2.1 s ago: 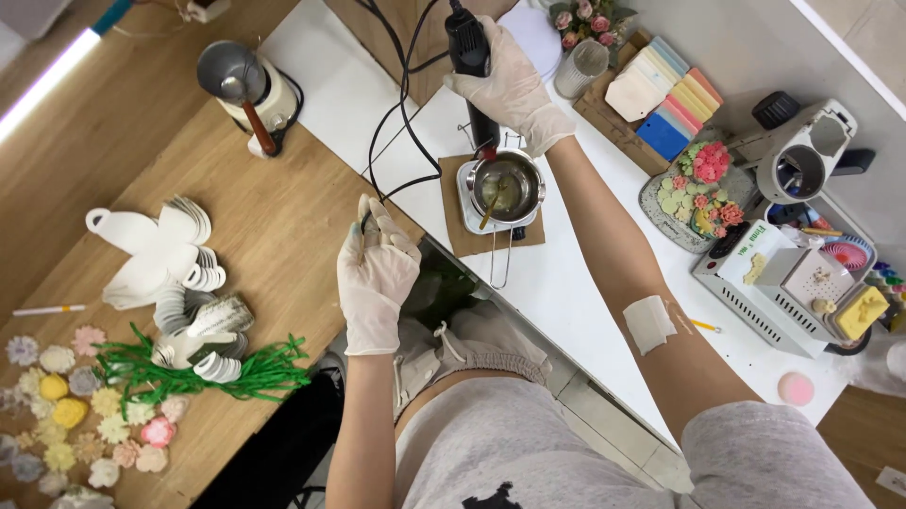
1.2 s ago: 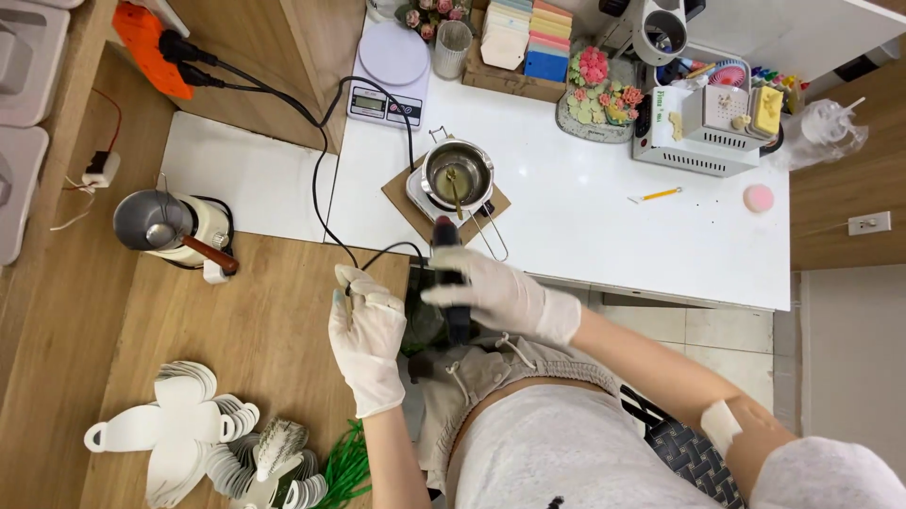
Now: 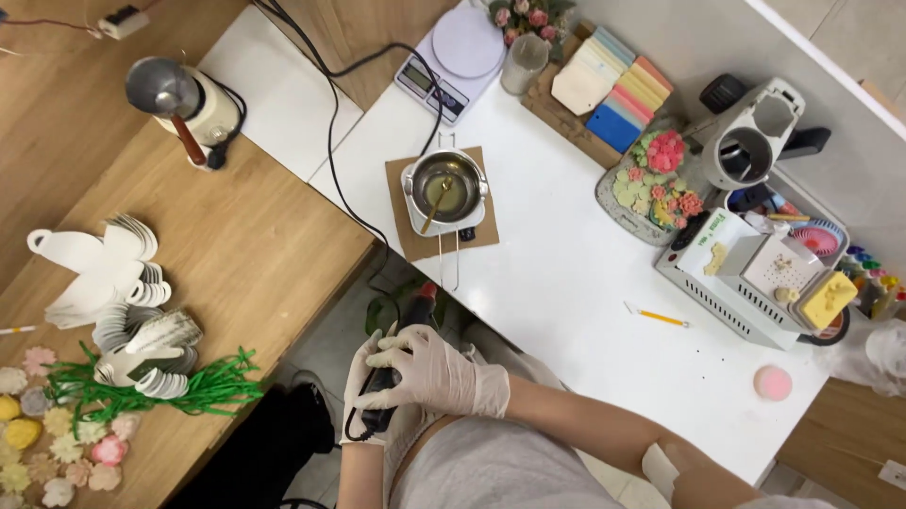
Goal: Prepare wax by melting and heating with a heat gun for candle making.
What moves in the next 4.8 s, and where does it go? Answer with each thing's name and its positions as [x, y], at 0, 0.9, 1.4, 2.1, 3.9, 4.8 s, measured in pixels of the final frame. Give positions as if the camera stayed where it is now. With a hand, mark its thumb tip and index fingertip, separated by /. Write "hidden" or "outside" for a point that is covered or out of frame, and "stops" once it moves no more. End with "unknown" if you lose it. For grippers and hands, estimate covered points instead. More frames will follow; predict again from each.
black heat gun with red nozzle: [396, 361] [361, 357] [336, 362] [243, 260] [245, 253] [245, 253]
left hand: [369, 345]/[382, 329] [328, 360]/[354, 344] [327, 348]/[350, 339] [248, 241]/[255, 250] [692, 412]/[506, 401] [451, 271]/[461, 271]
right hand: [389, 389]/[355, 408] [364, 398]/[318, 435] [340, 402]/[283, 435] [389, 310]/[367, 259] [507, 296]/[514, 292] [436, 243]/[445, 236]

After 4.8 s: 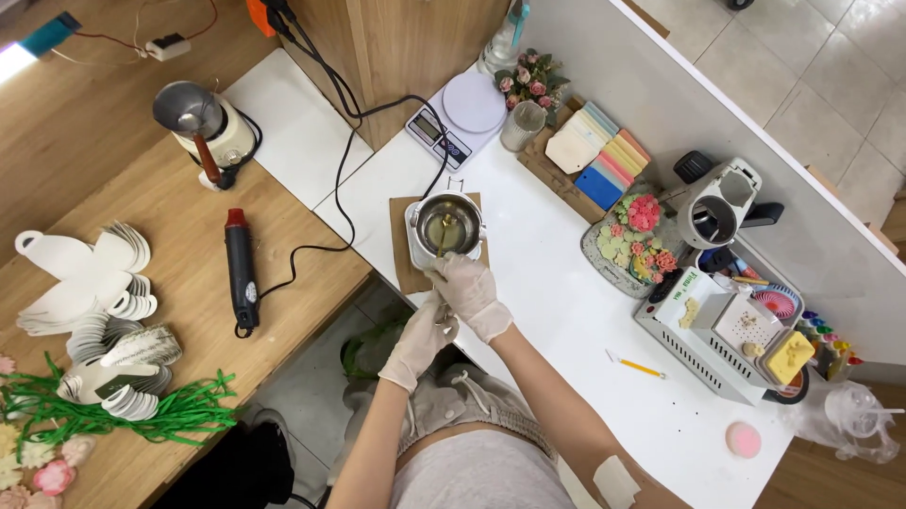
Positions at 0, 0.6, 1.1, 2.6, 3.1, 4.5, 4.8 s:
gold stirring spoon: [443, 236] [453, 234] [456, 228] [464, 220] [464, 229] [455, 215] [461, 220]
left hand: [442, 301]/[451, 302] [430, 292]/[443, 302] [425, 290]/[447, 295] [419, 285]/[443, 292] stops
right hand: [430, 272]/[439, 267] [443, 274]/[444, 260] [479, 217]/[474, 214] [487, 201]/[481, 207] [474, 205]/[470, 217] [468, 200]/[463, 204] [479, 205]/[473, 207]

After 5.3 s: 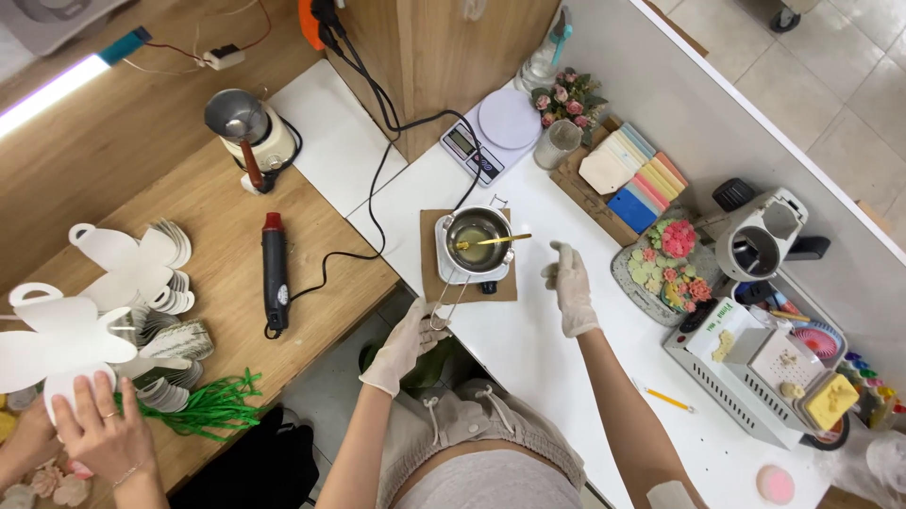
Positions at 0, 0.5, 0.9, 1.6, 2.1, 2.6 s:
left hand: [421, 301]/[441, 307] [362, 369]/[381, 364] [361, 383]/[378, 385] [369, 378]/[383, 378] [352, 391]/[368, 382] [344, 391]/[359, 382]
right hand: [564, 245]/[548, 246] [554, 281]/[539, 296] [554, 279]/[534, 298] [552, 277]/[535, 295] [553, 276]/[535, 295] [559, 274]/[539, 292]

